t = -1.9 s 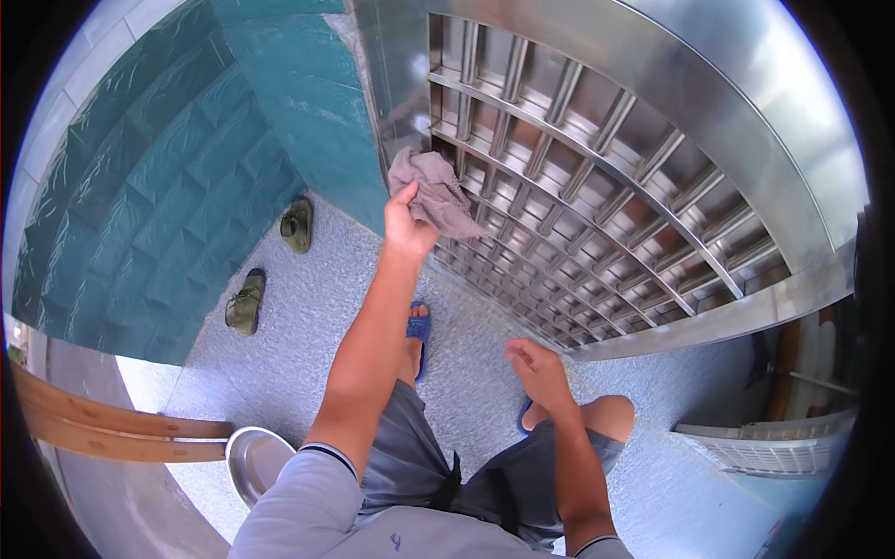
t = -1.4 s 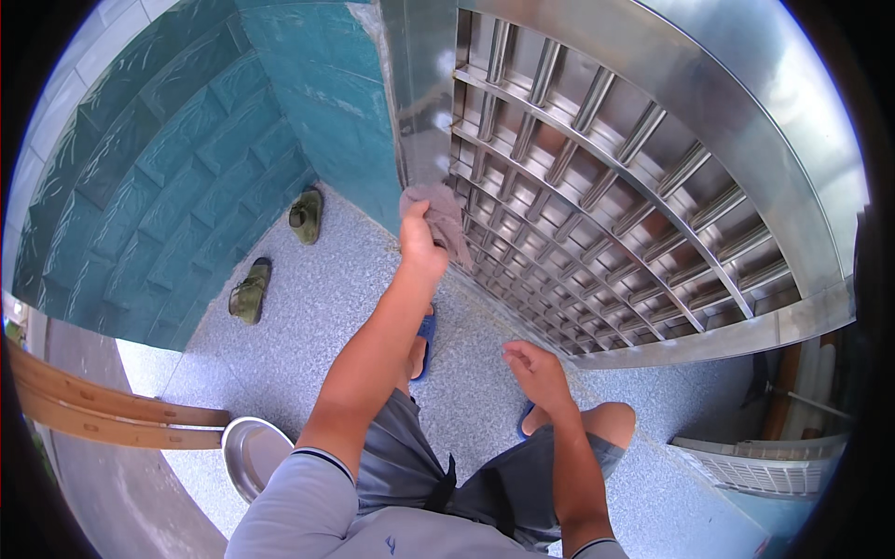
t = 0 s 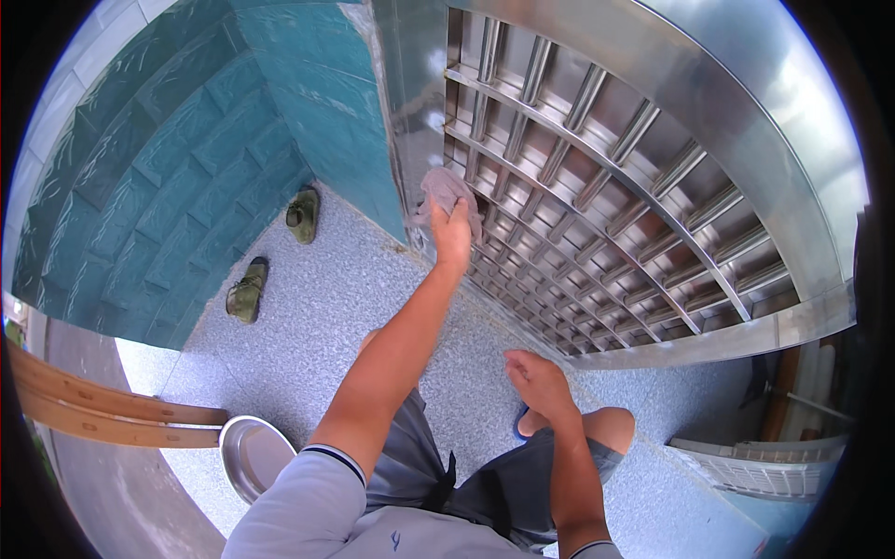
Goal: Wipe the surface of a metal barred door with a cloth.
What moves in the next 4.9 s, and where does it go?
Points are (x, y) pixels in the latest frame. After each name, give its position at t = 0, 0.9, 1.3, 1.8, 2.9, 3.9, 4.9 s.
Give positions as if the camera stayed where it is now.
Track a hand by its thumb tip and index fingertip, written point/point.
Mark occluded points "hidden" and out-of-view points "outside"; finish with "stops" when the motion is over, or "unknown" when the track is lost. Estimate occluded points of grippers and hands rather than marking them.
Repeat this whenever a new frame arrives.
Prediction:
mauve-gray cleaning cloth: (447, 198) (443, 196) (449, 220) (444, 207) (443, 200) (463, 212) (485, 221)
left hand: (459, 200)/(444, 188) (456, 221)/(451, 202) (443, 209)/(441, 194) (433, 200)/(444, 188) (455, 227)/(453, 208) (470, 235)/(469, 217) (476, 214)/(480, 203)
right hand: (512, 368)/(511, 355) (504, 368)/(502, 354) (508, 372)/(506, 356) (504, 373)/(501, 357) (508, 380)/(509, 364) (510, 381)/(510, 367) (498, 384)/(497, 369)

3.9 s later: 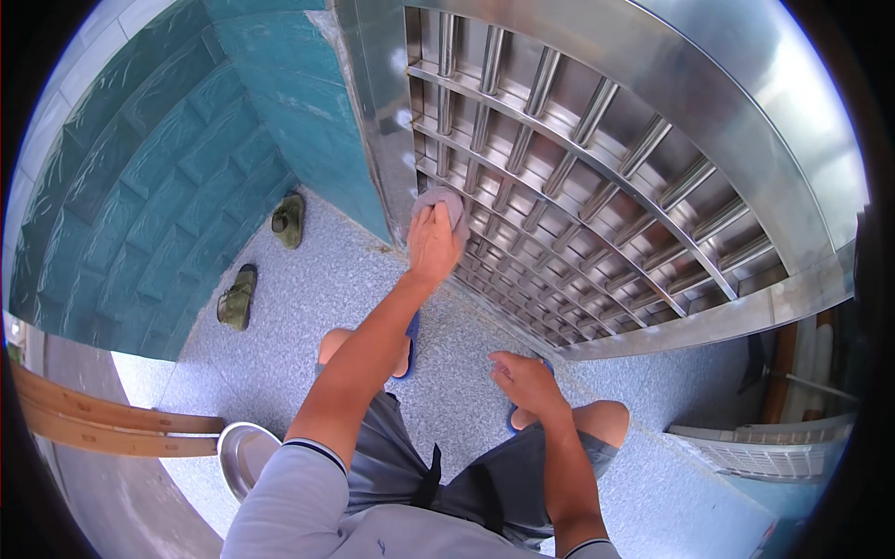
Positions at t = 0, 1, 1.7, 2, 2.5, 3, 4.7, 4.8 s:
mauve-gray cleaning cloth: (441, 207) (462, 214) (447, 198) (443, 209) (479, 264) (416, 203) (488, 235) (479, 233)
left hand: (448, 230)/(447, 212) (453, 208)/(456, 197) (455, 221)/(456, 210) (450, 230)/(451, 223) (464, 265)/(463, 254) (431, 212)/(423, 191) (482, 235)/(482, 220) (476, 238)/(471, 218)
right hand: (496, 374)/(495, 359) (484, 378)/(484, 362) (482, 377)/(481, 362) (484, 379)/(483, 365) (489, 380)/(488, 365) (484, 379)/(483, 365) (477, 383)/(475, 369) (476, 383)/(474, 369)

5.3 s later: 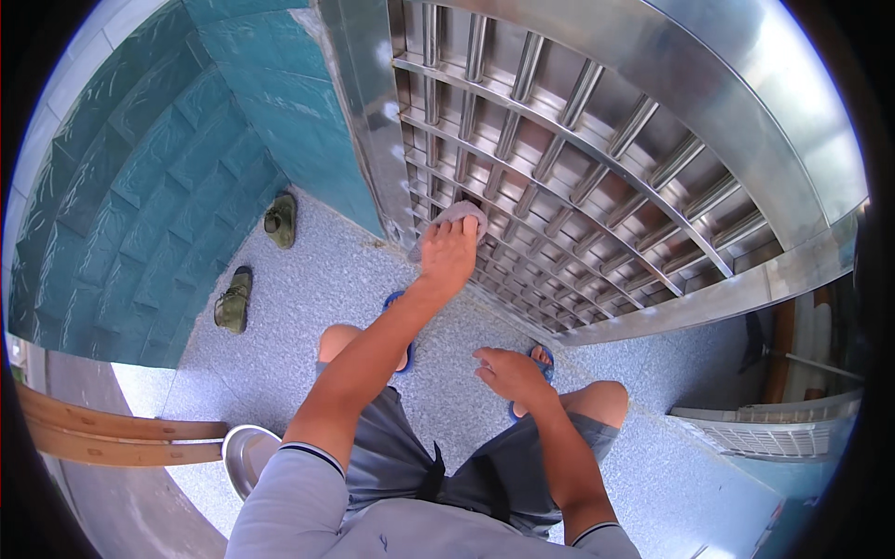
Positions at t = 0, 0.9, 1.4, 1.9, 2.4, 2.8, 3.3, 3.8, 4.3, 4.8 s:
mauve-gray cleaning cloth: (459, 218) (461, 219) (508, 297) (483, 255) (487, 241) (482, 232) (502, 250) (489, 229) (480, 225) (492, 252)
left hand: (463, 238)/(467, 227) (468, 243)/(470, 229) (500, 285)/(507, 268) (490, 268)/(491, 247) (480, 264)/(480, 246) (479, 258)/(487, 247) (494, 240)/(493, 227) (486, 247)/(491, 235) (486, 251)/(491, 240) (486, 255)/(487, 237)

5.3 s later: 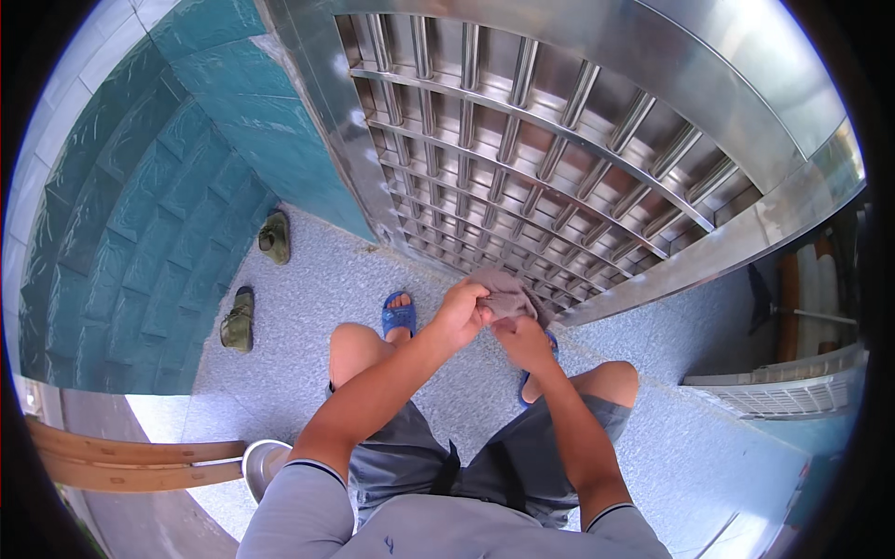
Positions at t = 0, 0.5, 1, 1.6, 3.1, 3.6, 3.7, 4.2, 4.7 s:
mauve-gray cleaning cloth: (505, 296) (506, 283) (509, 296) (503, 313) (494, 244) (509, 245) (495, 238) (488, 244) (512, 275)
left hand: (490, 291)/(501, 278) (495, 291)/(493, 277) (500, 307)/(488, 287) (490, 297)/(500, 288) (511, 259)/(503, 256) (520, 256)/(521, 252) (504, 266)/(500, 258) (494, 267)/(487, 265) (516, 284)/(519, 279)
right hand: (497, 336)/(496, 324) (526, 299)/(516, 303) (561, 284)/(555, 284) (549, 289)/(543, 280) (527, 311)/(518, 304) (518, 314)/(508, 307) (520, 314)/(510, 307) (526, 318)/(515, 311) (519, 316)/(511, 314)

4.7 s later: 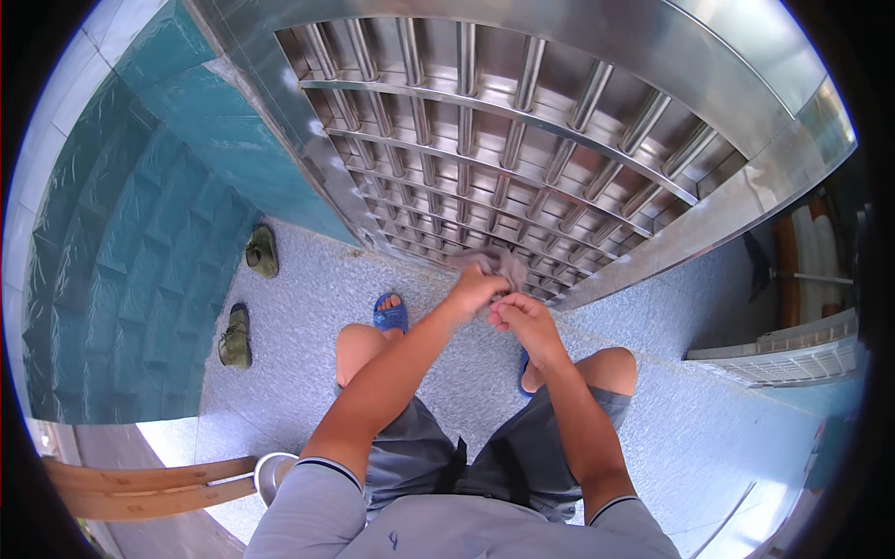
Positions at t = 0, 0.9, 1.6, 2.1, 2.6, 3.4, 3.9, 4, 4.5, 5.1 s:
mauve-gray cleaning cloth: (492, 266) (488, 245) (491, 255) (502, 245) (513, 249) (501, 245) (495, 246) (500, 242) (518, 298) (515, 286)
left hand: (497, 274)/(500, 269) (503, 270)/(492, 271) (499, 270)/(492, 263) (502, 263)/(486, 264) (517, 256)/(516, 260) (506, 261)/(499, 263) (509, 271)/(492, 277) (499, 264)/(488, 266) (508, 293)/(521, 285) (508, 271)/(511, 270)
right hand: (503, 307)/(494, 306) (520, 302)/(511, 298) (498, 311)/(489, 306) (500, 308)/(491, 303) (502, 316)/(495, 311) (492, 329)/(488, 317) (490, 334)/(486, 321) (490, 334)/(487, 321) (490, 334)/(484, 330) (535, 284)/(525, 282)

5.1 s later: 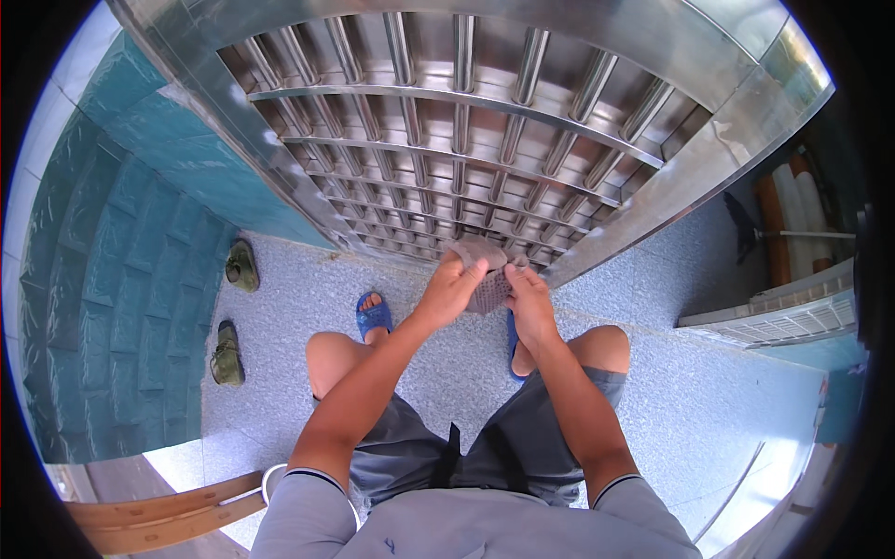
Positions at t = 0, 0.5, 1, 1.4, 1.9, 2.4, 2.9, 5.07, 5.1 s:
mauve-gray cleaning cloth: (488, 273) (502, 253) (499, 260) (512, 262) (497, 258) (503, 249) (502, 263) (509, 284) (509, 283)
left hand: (478, 258)/(482, 257) (506, 256)/(494, 252) (492, 267)/(486, 261) (510, 245)/(514, 235) (479, 265)/(478, 260) (489, 256)/(486, 251) (487, 269)/(484, 259) (486, 280)/(486, 270) (489, 278)/(489, 273)
right hand: (508, 268)/(499, 267) (532, 275)/(518, 269) (522, 274)/(516, 272) (542, 265)/(527, 255) (520, 270)/(513, 267) (525, 265)/(515, 260) (525, 271)/(518, 268) (541, 262)/(524, 253) (542, 260)/(526, 249)

